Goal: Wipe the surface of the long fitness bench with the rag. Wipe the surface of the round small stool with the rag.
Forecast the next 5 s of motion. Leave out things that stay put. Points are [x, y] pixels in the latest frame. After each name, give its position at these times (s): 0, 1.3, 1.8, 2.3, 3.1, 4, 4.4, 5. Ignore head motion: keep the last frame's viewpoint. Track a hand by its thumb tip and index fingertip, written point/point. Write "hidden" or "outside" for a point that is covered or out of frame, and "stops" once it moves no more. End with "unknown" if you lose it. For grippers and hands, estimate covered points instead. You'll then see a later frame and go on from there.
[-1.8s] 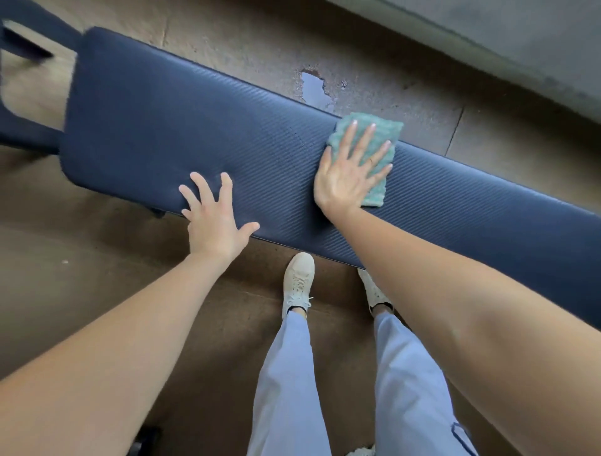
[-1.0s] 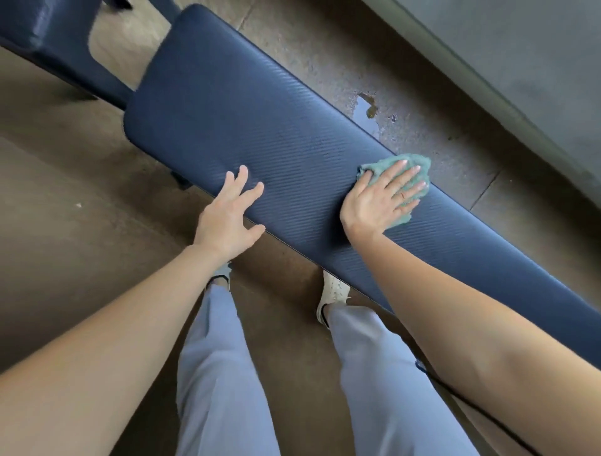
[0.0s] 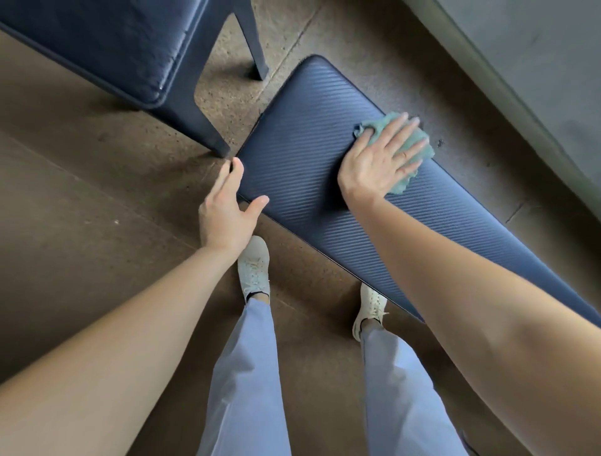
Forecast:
green rag: [396, 148] [479, 372] outside outside outside outside outside outside
left hand: [265, 196]/[237, 159] [413, 326]/[416, 313] outside outside outside outside outside outside
right hand: [370, 132]/[405, 119] [506, 350]/[483, 359] outside outside outside outside outside outside

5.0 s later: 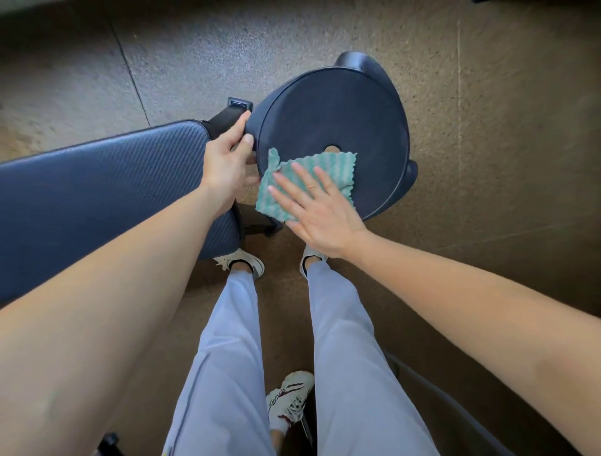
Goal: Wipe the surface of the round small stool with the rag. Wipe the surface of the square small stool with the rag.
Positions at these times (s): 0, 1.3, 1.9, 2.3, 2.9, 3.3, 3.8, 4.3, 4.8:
green rag: [305, 183] [356, 199] [349, 88] [344, 210] outside outside outside outside outside
left hand: [251, 138]/[247, 113] [246, 131]/[253, 109] [247, 128]/[253, 109] [250, 151]/[255, 141] outside outside outside outside outside
right hand: [286, 218]/[273, 182] [352, 228]/[342, 196] [313, 111]/[313, 70] [334, 242]/[322, 215] outside outside outside outside outside

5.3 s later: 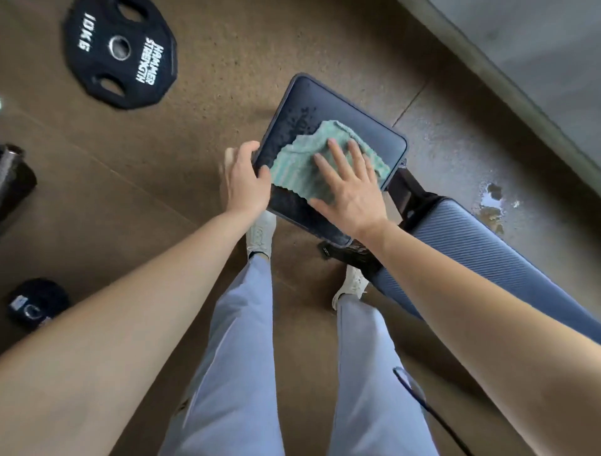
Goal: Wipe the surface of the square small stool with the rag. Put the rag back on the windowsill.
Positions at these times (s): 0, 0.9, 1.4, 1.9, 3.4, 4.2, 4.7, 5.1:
green rag: [326, 164] [327, 77] [289, 188] [377, 232] [360, 207] [332, 227] [396, 301] [440, 413]
black square stool: [331, 158] [332, 156] [333, 152] [333, 157] [346, 166] [343, 166] [338, 167] [338, 167]
left hand: [261, 167]/[258, 147] [260, 171]/[257, 157] [261, 162]/[258, 153] [276, 170]/[267, 137] [289, 180]/[284, 141] [286, 177]/[282, 142] [288, 229]/[282, 194] [430, 419]/[445, 363]
right hand: [314, 198]/[321, 159] [316, 85]/[330, 53] [266, 222]/[258, 189] [368, 253]/[388, 232] [342, 227]/[340, 197] [303, 259]/[300, 234] [410, 302]/[397, 310] [450, 412]/[454, 416]

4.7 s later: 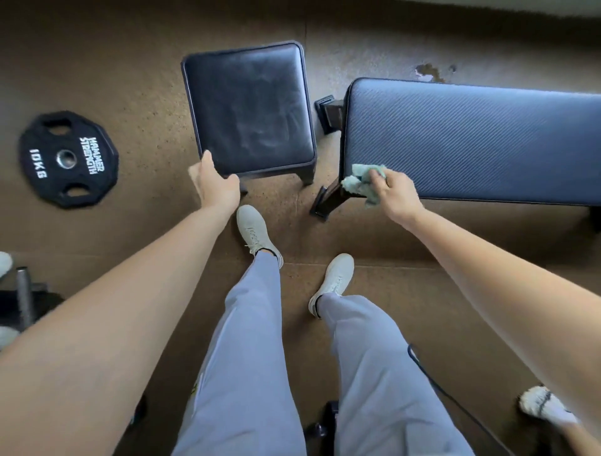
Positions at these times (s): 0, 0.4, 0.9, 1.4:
green rag: [363, 181] [419, 213] outside outside
left hand: [232, 176]/[211, 154] [412, 223]/[397, 172] outside outside
right hand: [373, 172]/[371, 189] [426, 205]/[425, 201] outside outside

